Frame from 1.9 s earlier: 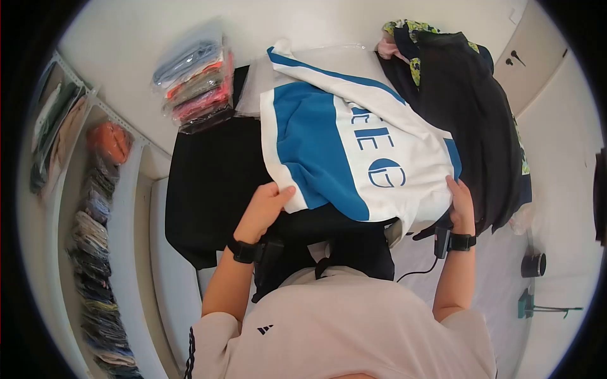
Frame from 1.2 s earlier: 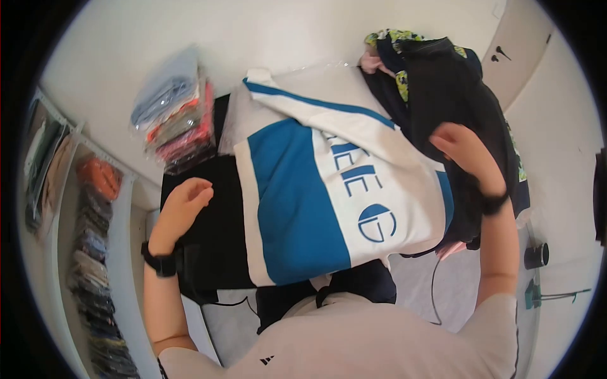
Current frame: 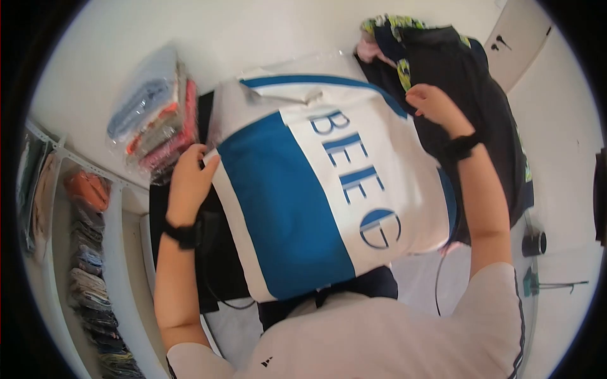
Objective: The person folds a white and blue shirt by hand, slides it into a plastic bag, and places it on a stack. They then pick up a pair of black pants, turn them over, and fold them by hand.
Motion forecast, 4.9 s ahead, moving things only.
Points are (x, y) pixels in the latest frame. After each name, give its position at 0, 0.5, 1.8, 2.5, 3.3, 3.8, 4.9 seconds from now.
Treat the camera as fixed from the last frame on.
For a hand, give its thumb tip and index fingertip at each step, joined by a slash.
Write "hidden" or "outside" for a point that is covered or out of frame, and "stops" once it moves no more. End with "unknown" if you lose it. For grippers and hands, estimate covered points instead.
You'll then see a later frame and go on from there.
white and blue shirt: (330, 185) (336, 196) (329, 229) (324, 218) (324, 192) (335, 194) (338, 195)
left hand: (215, 158)/(203, 148) (247, 292)/(246, 295) (239, 321)/(245, 325) (206, 295)/(212, 292) (228, 285)/(233, 282) (356, 289)/(349, 261) (237, 236)/(243, 220)
right hand: (407, 98)/(407, 101) (450, 244)/(445, 250) (442, 297)/(436, 293) (462, 240)/(450, 233) (388, 265)/(391, 249) (374, 290)/(364, 280) (437, 219)/(448, 218)

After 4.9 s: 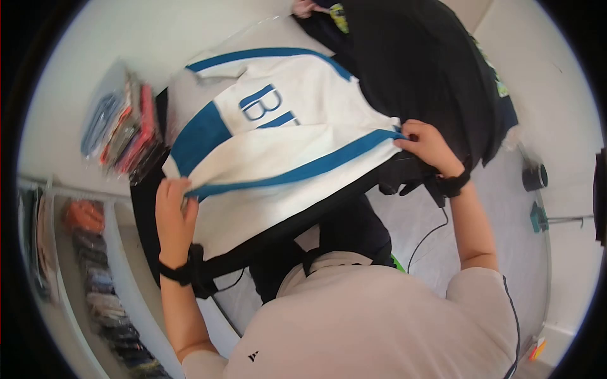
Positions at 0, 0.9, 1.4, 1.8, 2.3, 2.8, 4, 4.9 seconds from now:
white and blue shirt: (285, 142) (261, 149) (272, 160) (278, 153) (275, 156) (255, 159) (263, 145) (258, 181)
left hand: (190, 200)/(188, 183) (176, 203)/(173, 188) (193, 247)/(195, 234) (193, 253)/(195, 231) (227, 255)/(214, 221) (210, 241)/(184, 230) (161, 171)/(158, 162) (184, 223)/(190, 212)
right hand: (399, 145)/(411, 143) (403, 145)/(411, 140) (408, 149)/(410, 143) (418, 143)/(414, 133) (369, 172)/(357, 147) (388, 147)/(398, 126) (271, 55)/(277, 46) (351, 112)/(345, 109)

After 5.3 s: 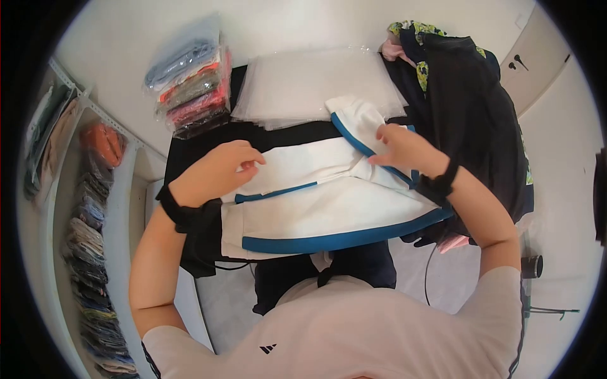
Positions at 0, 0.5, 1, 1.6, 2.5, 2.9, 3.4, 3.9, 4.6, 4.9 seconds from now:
white and blue shirt: (334, 194) (341, 189) (360, 184) (371, 189) (348, 187) (334, 191) (329, 193) (321, 198) (321, 197) (328, 196)
left hand: (253, 170)/(260, 163) (323, 153)/(340, 128) (314, 189)/(324, 168) (371, 302)/(386, 281) (236, 158)/(238, 147) (217, 176)/(217, 166) (222, 179)/(218, 187) (226, 186)/(228, 182) (221, 210)/(205, 196) (216, 201)/(220, 209)
right hand: (376, 153)/(382, 140) (379, 180)/(371, 172) (422, 143)/(412, 122) (421, 139)/(411, 131) (416, 140)/(409, 138) (411, 136)/(411, 138) (415, 138)/(412, 139) (313, 216)/(308, 186) (277, 242)/(274, 209) (327, 216)/(331, 183)

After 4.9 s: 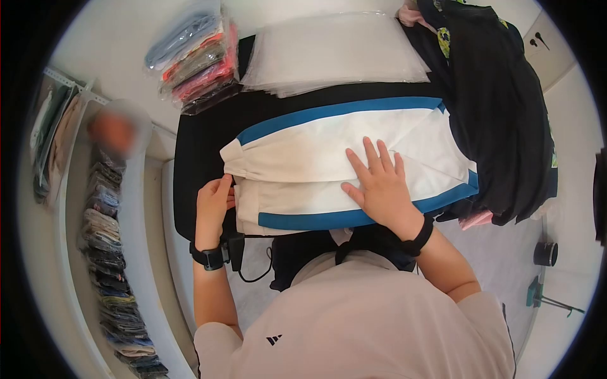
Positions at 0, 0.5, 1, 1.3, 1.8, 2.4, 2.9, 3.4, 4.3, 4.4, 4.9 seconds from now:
white and blue shirt: (349, 166) (347, 165) (348, 165) (348, 164) (363, 159) (404, 155) (394, 158) (393, 158) (354, 168) (352, 170) (393, 158)
left hand: (228, 175)/(233, 183) (230, 161)/(247, 165) (239, 173)/(240, 163) (237, 172)/(242, 162) (262, 142)/(269, 138) (350, 165)/(355, 143) (331, 181)/(338, 151) (343, 200)/(356, 164) (282, 146)/(283, 132) (285, 141)/(284, 127) (388, 173)/(388, 144)
right hand: (348, 187)/(353, 151) (335, 193)/(331, 160) (336, 194)/(334, 163) (304, 198)/(303, 163) (313, 190)/(314, 157) (402, 132)/(372, 129) (368, 154)/(353, 138) (360, 219)/(357, 182) (331, 229)/(322, 191) (330, 233)/(322, 192) (416, 181)/(393, 175)

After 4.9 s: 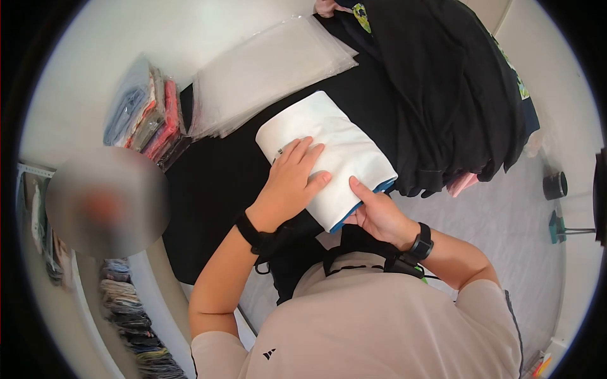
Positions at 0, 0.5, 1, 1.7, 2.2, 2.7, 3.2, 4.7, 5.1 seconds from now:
white and blue shirt: (327, 159) (327, 161) (319, 162) (322, 160) (299, 131) (294, 182) (289, 183) (377, 148) (459, 130)
clear plastic bag: hidden hidden hidden hidden hidden hidden hidden (251, 88) (287, 110)
left hand: (327, 177)/(319, 148) (341, 217)/(337, 181) (310, 163)/(305, 131) (292, 163)/(295, 154) (252, 183)/(272, 132) (314, 249)/(316, 204) (323, 253)/(330, 215) (278, 132)/(269, 133) (268, 163)/(251, 138)
right hand: (356, 174)/(337, 175) (419, 148)/(408, 167) (351, 188)/(334, 166) (348, 142)/(340, 133) (338, 102)/(310, 88) (323, 147)/(316, 165) (303, 174)/(290, 170) (399, 157)/(393, 141) (486, 152)/(472, 133)

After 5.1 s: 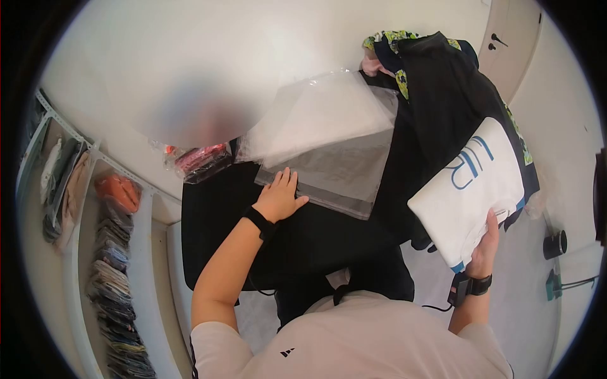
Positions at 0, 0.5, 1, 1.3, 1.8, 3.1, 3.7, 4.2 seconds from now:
white and blue shirt: (469, 191) (470, 200) (416, 224) (382, 240) (375, 200) (314, 170) (311, 154) (297, 129)
clear plastic bag: (330, 156) (340, 184) (334, 184) (329, 176) (320, 184) (312, 168) (319, 166) (318, 160)
left hand: (304, 199)/(293, 174) (338, 256)/(340, 231) (324, 224)/(330, 198) (324, 220)/(339, 188) (321, 230)/(335, 200) (369, 253)/(367, 231) (345, 257)/(342, 237) (345, 255)/(343, 233)
right hand: (488, 210)/(478, 195) (492, 217)/(482, 201) (441, 235)/(433, 216) (404, 238)/(393, 225) (387, 196)/(379, 186) (320, 168)/(314, 167) (317, 157)/(312, 155) (301, 130)/(295, 130)

